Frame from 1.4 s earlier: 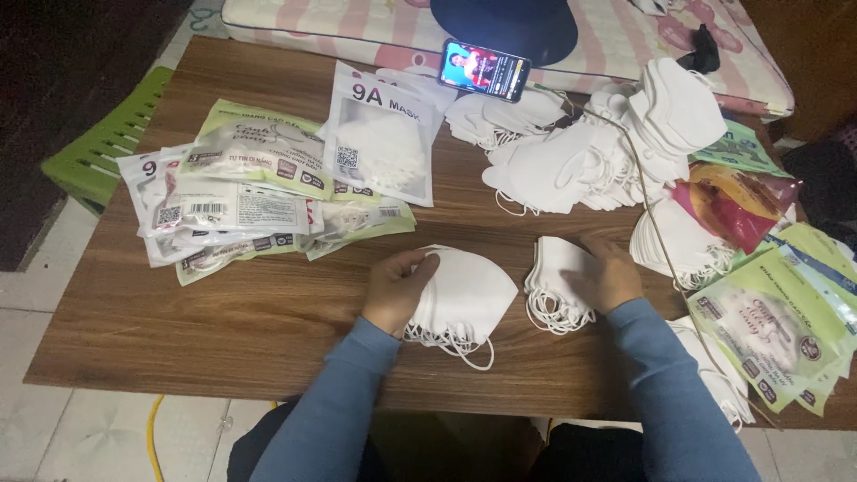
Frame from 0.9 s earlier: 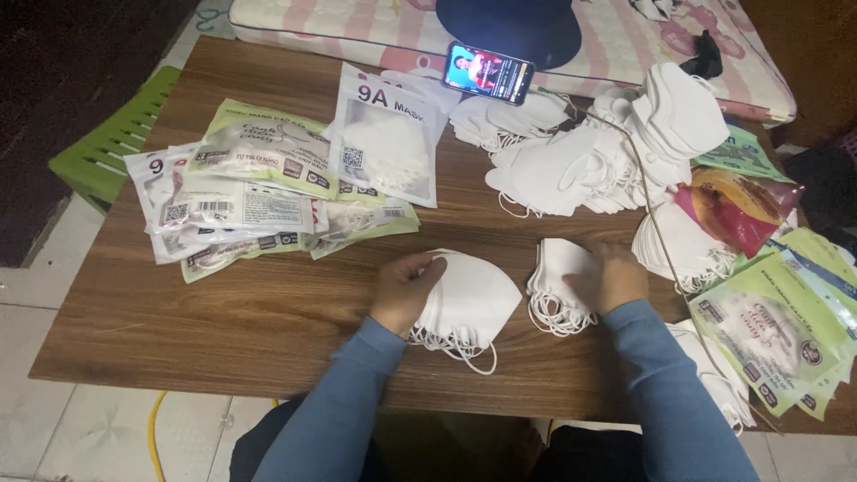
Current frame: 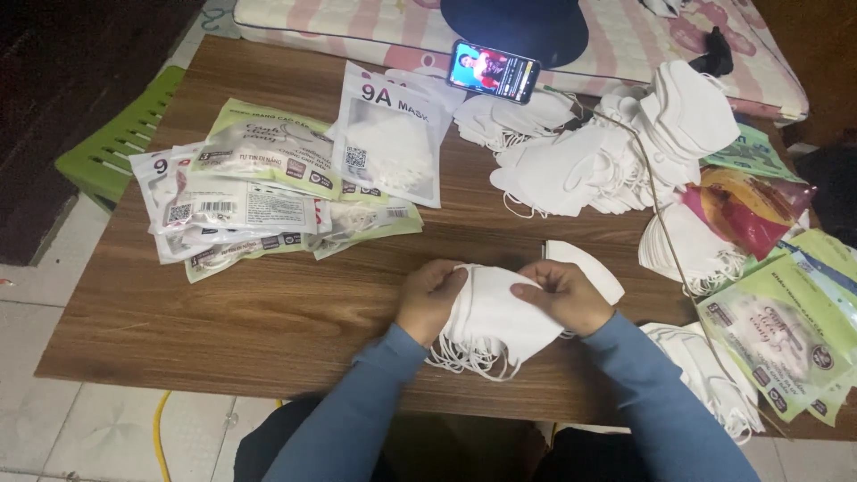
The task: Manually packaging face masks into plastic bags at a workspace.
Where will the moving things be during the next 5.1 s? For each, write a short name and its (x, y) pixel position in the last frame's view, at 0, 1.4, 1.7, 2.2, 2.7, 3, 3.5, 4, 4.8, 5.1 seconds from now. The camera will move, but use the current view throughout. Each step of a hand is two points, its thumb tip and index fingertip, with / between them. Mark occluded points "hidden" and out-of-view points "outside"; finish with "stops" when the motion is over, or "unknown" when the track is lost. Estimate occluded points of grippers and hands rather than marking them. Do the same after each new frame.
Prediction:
stack of white face masks: (482, 315) (442, 264) (448, 273) (469, 293) (471, 295) (468, 293) (468, 300) (472, 295) (466, 293) (457, 286)
small stack of white face masks: hidden (442, 334) (495, 300) (537, 286) stops
left hand: (462, 270)/(465, 267) (409, 246)/(417, 228) (421, 249)/(429, 232) (454, 271)/(458, 258) (457, 274)/(463, 263) (455, 273)/(462, 260) (470, 269)/(463, 265) (455, 265)/(454, 268) (451, 261)/(446, 264) (449, 255)/(437, 258)
right hand: (515, 292)/(517, 287) (454, 322)/(462, 304) (503, 300)/(498, 278) (541, 280)/(555, 251) (538, 283)/(555, 255) (543, 283)/(553, 268) (504, 301)/(509, 287) (538, 280)/(556, 254) (540, 285)/(551, 269) (545, 274)/(554, 266)

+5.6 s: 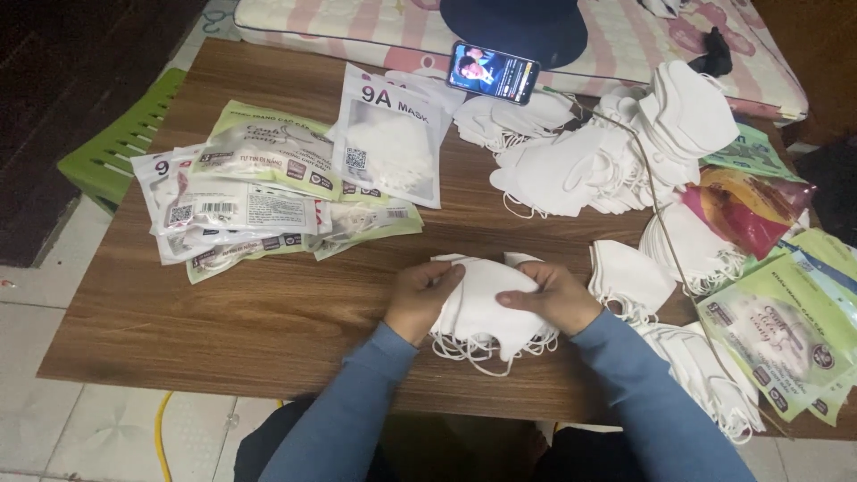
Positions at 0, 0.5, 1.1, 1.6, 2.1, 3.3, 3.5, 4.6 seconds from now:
right hand: (497, 302)/(508, 298) (491, 304)/(499, 295) (539, 291)/(552, 265) (544, 290)/(552, 266) (541, 290)/(554, 267) (518, 274)/(518, 268) (508, 278)/(509, 275) (529, 283)/(553, 237)

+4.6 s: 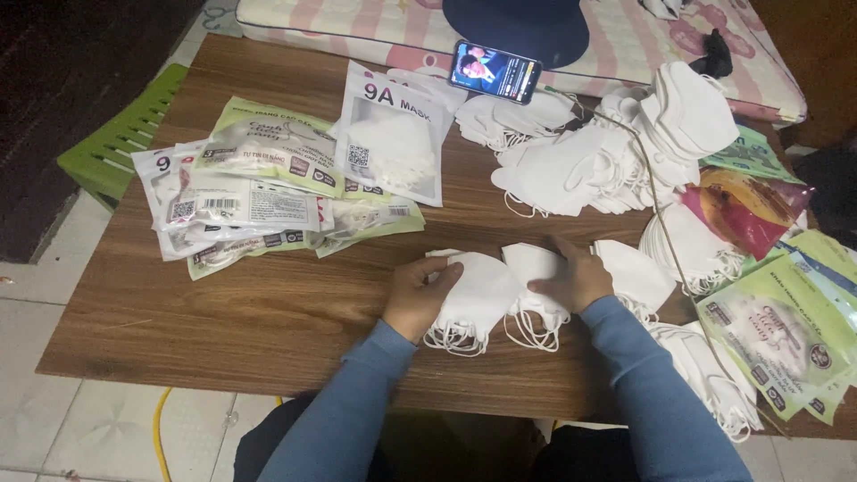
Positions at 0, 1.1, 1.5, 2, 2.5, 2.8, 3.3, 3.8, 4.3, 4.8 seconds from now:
right hand: (530, 283)/(554, 238) (512, 278)/(516, 273) (509, 281)/(512, 276) (540, 284)/(555, 256) (546, 282)/(558, 262) (557, 270)/(559, 263) (544, 260)/(548, 248) (508, 275)/(509, 268) (527, 274)/(529, 263) (544, 288)/(554, 264)

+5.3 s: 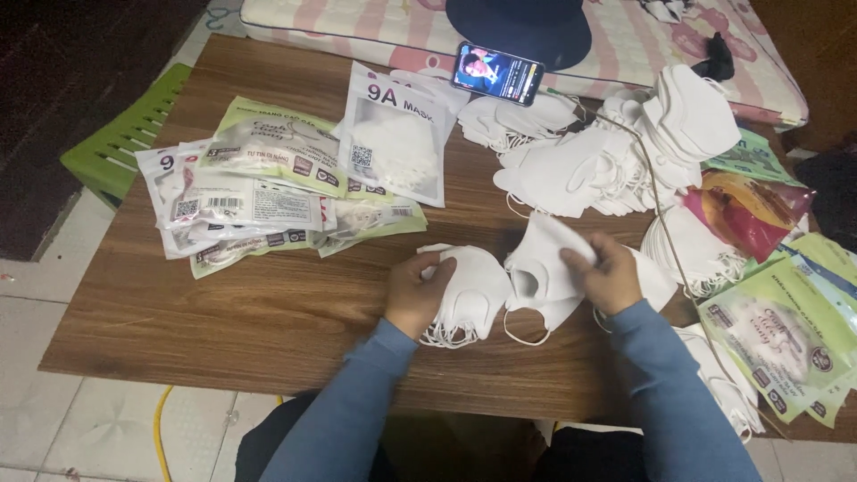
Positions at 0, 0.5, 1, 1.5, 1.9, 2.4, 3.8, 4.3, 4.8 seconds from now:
stack of white face masks: (467, 288) (476, 299) (474, 295) (474, 291) (468, 288) (464, 293) (449, 275) (429, 263) (461, 294)
small stack of white face masks: (542, 305) (542, 305) (542, 305) (541, 287) (555, 264) (521, 301) hidden hidden hidden
small stack of white face masks: hidden hidden hidden hidden hidden hidden hidden (498, 319) (552, 286)
left hand: (454, 261)/(447, 260) (469, 266)/(454, 265) (457, 266)/(449, 264) (457, 267)/(449, 263) (452, 261)/(442, 259) (458, 265)/(445, 264) (416, 245)/(410, 238) (381, 238)/(377, 216) (443, 275)/(445, 261)
right hand: (561, 256)/(570, 250) (508, 290)/(511, 285) (515, 277)/(521, 266) (542, 285)/(550, 265) (562, 258)/(569, 251) (519, 286)/(526, 279) (488, 285)/(495, 271) (464, 313)/(466, 308) (535, 284)/(548, 241)

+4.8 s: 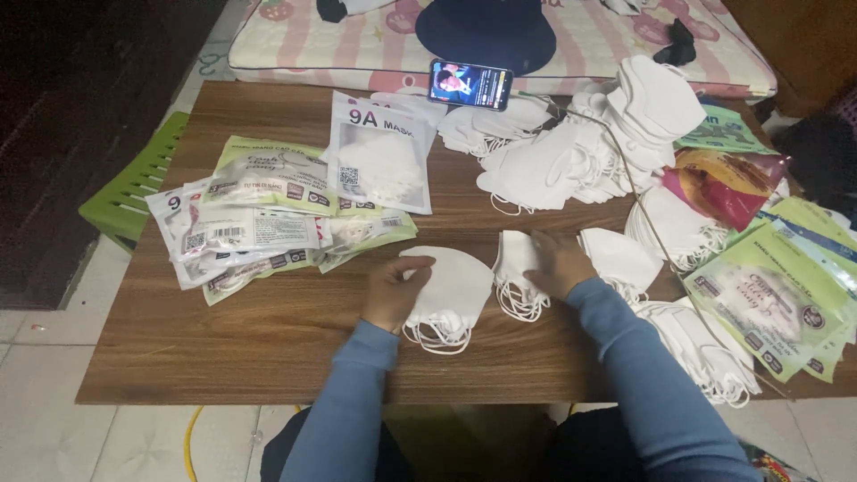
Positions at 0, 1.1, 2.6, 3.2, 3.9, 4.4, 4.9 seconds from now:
stack of white face masks: (449, 289) (475, 300) (460, 294) (465, 293) (461, 291) (456, 288) (465, 293)
small stack of white face masks: (520, 268) (549, 255) stops
left hand: (430, 272)/(431, 260) (467, 275)/(459, 273) (440, 264)/(435, 266) stops
right hand: (524, 273)/(532, 231) (491, 281)/(488, 277) (507, 272)/(504, 264) (494, 275)/(495, 264) (535, 274)/(550, 247) (538, 248)/(551, 238) (496, 279)/(495, 277)

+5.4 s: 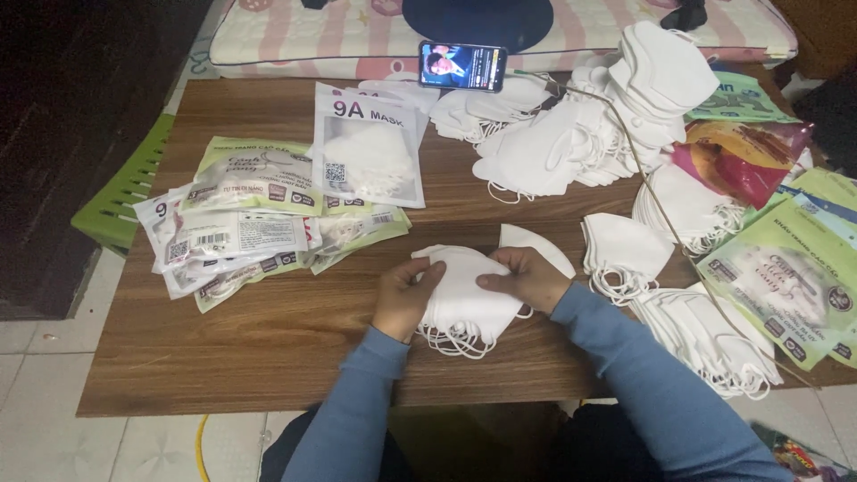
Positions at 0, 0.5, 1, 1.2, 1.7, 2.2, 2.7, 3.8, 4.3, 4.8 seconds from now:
stack of white face masks: (466, 292) (456, 284) (459, 286) (462, 287) (462, 288) (459, 287) (455, 286) (457, 286) (450, 283) (461, 297)
small stack of white face masks: (534, 249) (534, 249) (534, 249) (534, 249) (530, 265) (524, 264) (517, 276) (523, 271) (535, 241) (480, 290)
left hand: (439, 264)/(432, 264) (428, 260)/(425, 260) (430, 263)/(431, 262) (428, 264)/(431, 263) (430, 265)/(431, 264) (428, 264)/(430, 263) (428, 265)/(431, 263) (429, 265)/(431, 264) (422, 259)/(423, 258) (434, 263)/(438, 265)
right hand: (482, 279)/(485, 277) (535, 259)/(544, 239) (542, 264)/(549, 238) (543, 264)/(549, 240) (541, 265)/(546, 245) (541, 255)/(544, 242) (525, 259)/(530, 244) (537, 249)/(534, 241) (568, 213)/(572, 201) (497, 261)/(494, 252)

